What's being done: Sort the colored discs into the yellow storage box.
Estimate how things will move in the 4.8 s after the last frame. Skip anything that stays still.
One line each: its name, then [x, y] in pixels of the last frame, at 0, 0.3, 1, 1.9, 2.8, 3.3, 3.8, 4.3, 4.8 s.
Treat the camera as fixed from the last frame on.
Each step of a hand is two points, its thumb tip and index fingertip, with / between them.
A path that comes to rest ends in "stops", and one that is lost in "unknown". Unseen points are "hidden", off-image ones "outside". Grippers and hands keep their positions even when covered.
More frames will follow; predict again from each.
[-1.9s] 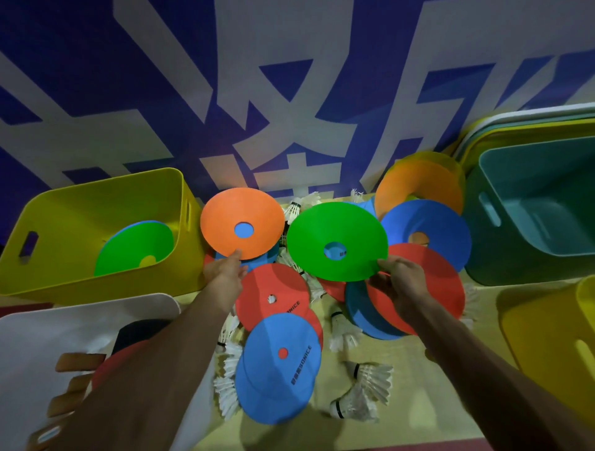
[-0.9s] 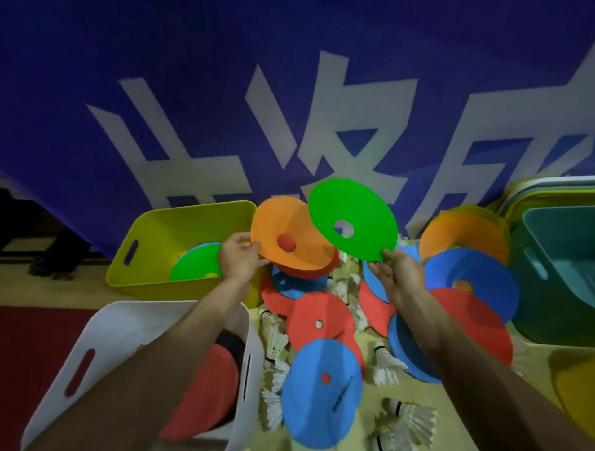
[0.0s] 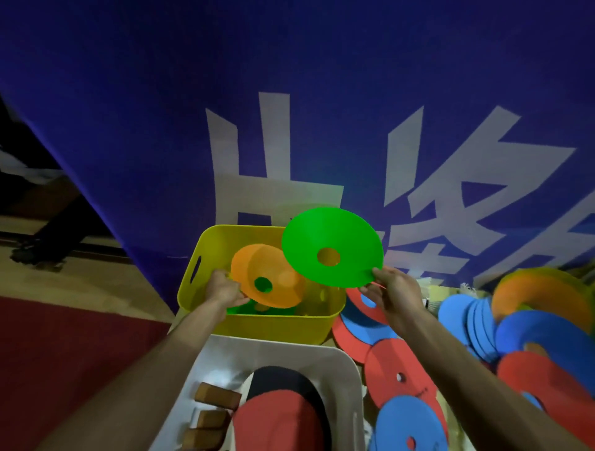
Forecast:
orange saucer cone disc: [267, 276] [260, 292] hidden hidden hidden hidden hidden hidden hidden
green saucer cone disc: [332, 247] [308, 252] [270, 291] stops
red saucer cone disc: [366, 303] [366, 303] [366, 303] [366, 303] [394, 305] [454, 313] [476, 303] [462, 303] [454, 271]
red saucer cone disc: hidden hidden hidden hidden hidden [412, 305] [405, 305] [403, 314] [421, 298]
left hand: [244, 286]/[237, 274] [233, 277]/[228, 265] [234, 281]/[241, 274] [369, 329]/[386, 322] [380, 353]/[396, 349] [401, 352]/[419, 353] [385, 327]/[380, 333] [382, 334]/[369, 326] [382, 293]/[384, 290]
right hand: [372, 271]/[368, 269] [343, 268]/[338, 266] [334, 287]/[329, 283] [441, 333]/[435, 332] [426, 321]/[427, 321] [500, 333]/[497, 336] [517, 336]/[518, 336] [503, 335]/[508, 341] [500, 307]/[495, 303]

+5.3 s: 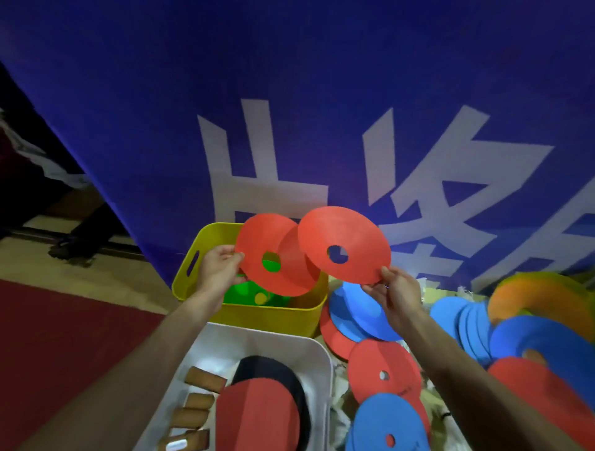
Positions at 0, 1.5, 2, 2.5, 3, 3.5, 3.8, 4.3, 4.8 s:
red saucer cone disc: [344, 245] [256, 284] stops
blue saucer cone disc: [372, 312] [372, 312] [372, 312] [372, 312] [385, 307] [467, 320] [556, 340] outside [582, 370]
red saucer cone disc: [544, 395] [544, 395] [544, 395] [544, 395] [544, 395] [544, 395] [544, 395] [533, 421] [530, 418]
left hand: [242, 253]/[242, 248] [231, 260]/[240, 253] [326, 303]/[344, 302] [357, 331]/[372, 329] [359, 344]/[373, 341] [406, 367]/[424, 369] [470, 397]/[484, 403] [489, 394]/[473, 389] [495, 395]/[494, 390]
right hand: [380, 269]/[378, 271] [349, 285]/[343, 283] [427, 320]/[420, 319] [416, 333]/[418, 343] [408, 329]/[417, 340] [500, 354]/[507, 364] [587, 386]/[589, 405] outside outside

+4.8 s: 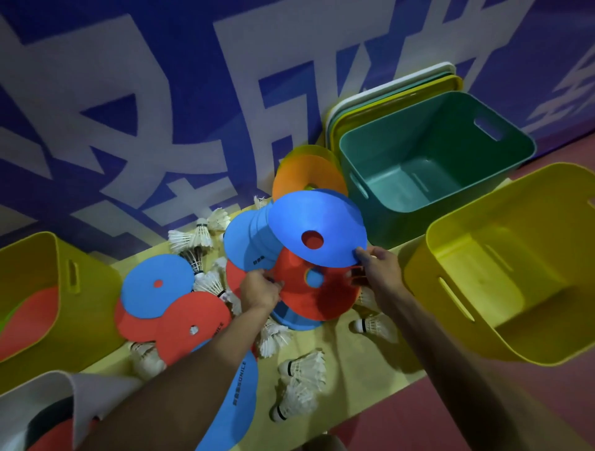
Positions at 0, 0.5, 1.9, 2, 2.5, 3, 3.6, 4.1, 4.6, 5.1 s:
blue saucer cone disc: [317, 228] [306, 221] [27, 253] [18, 259] outside [26, 327] stops
red saucer cone disc: [315, 282] [297, 280] [13, 312] [25, 331] [25, 331] hidden hidden hidden hidden hidden
orange saucer cone disc: hidden [301, 269] [301, 269] [301, 269] [301, 269] [301, 269] [301, 269] [307, 276] [307, 275] [319, 272]
left hand: [284, 282]/[277, 281] [257, 277]/[252, 274] outside outside outside outside [42, 337]/[45, 330] [203, 312]/[212, 302] [234, 313]/[246, 302] [251, 310]/[260, 303]
right hand: [356, 248]/[356, 255] [345, 248]/[341, 253] [3, 271]/[5, 277] outside outside [14, 319]/[17, 319] [191, 291]/[187, 292] [329, 277]/[334, 281] [336, 282]/[342, 281] [361, 270]/[356, 274]

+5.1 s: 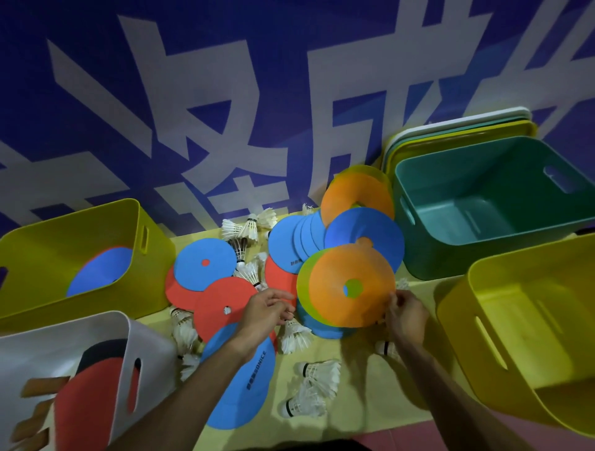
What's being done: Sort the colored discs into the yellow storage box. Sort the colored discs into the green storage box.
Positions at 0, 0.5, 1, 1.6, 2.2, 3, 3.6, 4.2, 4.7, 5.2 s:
orange saucer cone disc: [351, 285] [356, 258] [372, 252] [293, 223] [182, 210] [124, 232] [96, 271] stops
yellow saucer cone disc: [305, 284] [331, 292] [336, 288] [240, 241] [34, 248] [24, 289] hidden hidden hidden hidden
left hand: [284, 303]/[293, 299] [305, 293]/[295, 286] [308, 289]/[303, 287] [202, 253]/[199, 237] outside outside outside [65, 281]/[66, 282] [160, 285]/[168, 283] [217, 340]/[224, 342]
right hand: [394, 292]/[388, 296] [392, 283]/[382, 290] [391, 288]/[381, 292] [318, 253]/[312, 254] [180, 236]/[183, 233] [97, 239]/[109, 236] [73, 267]/[86, 254] [183, 284]/[187, 274] [273, 287]/[267, 286] [320, 304]/[313, 303]

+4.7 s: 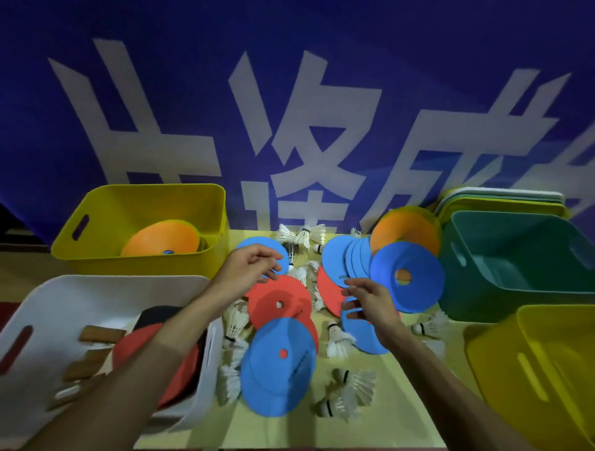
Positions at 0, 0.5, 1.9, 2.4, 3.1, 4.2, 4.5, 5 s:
flat blue disc with lettering: [283, 353] [283, 353] [285, 351] [295, 348] [329, 303] [363, 262] [435, 244] outside
flat red disc with lettering: [279, 302] [279, 302] [279, 302] [279, 302] [279, 302] [282, 298] [316, 270] [414, 243]
left hand: [272, 260]/[280, 260] [290, 324]/[299, 326] [264, 343]/[258, 326] [277, 329]/[278, 325] [304, 287]/[303, 287] [287, 277]/[288, 271] [316, 253]/[316, 245] [406, 236]/[405, 229]
right hand: [351, 288]/[343, 286] [379, 315]/[373, 313] [350, 322]/[345, 320] [340, 316]/[333, 313] [346, 301]/[348, 306] [384, 271]/[378, 268] [421, 253]/[417, 252] [535, 224]/[529, 217]

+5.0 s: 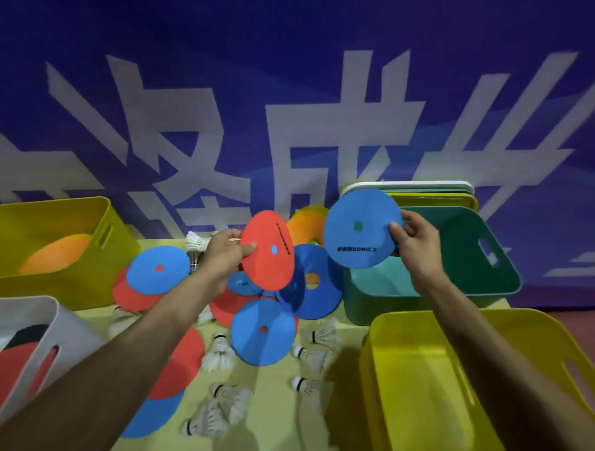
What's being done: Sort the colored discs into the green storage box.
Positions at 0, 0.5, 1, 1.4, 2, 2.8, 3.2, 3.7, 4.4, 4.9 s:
flat blue disc with lettering: [362, 228] [401, 244] [421, 273] [421, 273] [421, 273] [421, 273] hidden hidden hidden hidden
flat red disc with lettering: [269, 250] [305, 243] [320, 236] [359, 232] [408, 238] [374, 277] [376, 283] stops
left hand: [255, 243]/[252, 236] [290, 238]/[288, 227] [304, 236]/[298, 226] [337, 234]/[332, 221] [355, 237]/[358, 227] [327, 244]/[339, 240] [329, 245]/[341, 240] [291, 236]/[302, 232] [219, 229]/[228, 223] [208, 236]/[219, 229]
right hand: [392, 222]/[390, 214] [403, 241]/[398, 236] [396, 249]/[391, 252] [397, 229]/[390, 224] [437, 240]/[436, 227] [391, 268]/[388, 262] [393, 261]/[390, 256] [362, 228]/[356, 227] [311, 211]/[314, 198] [307, 213]/[308, 207]

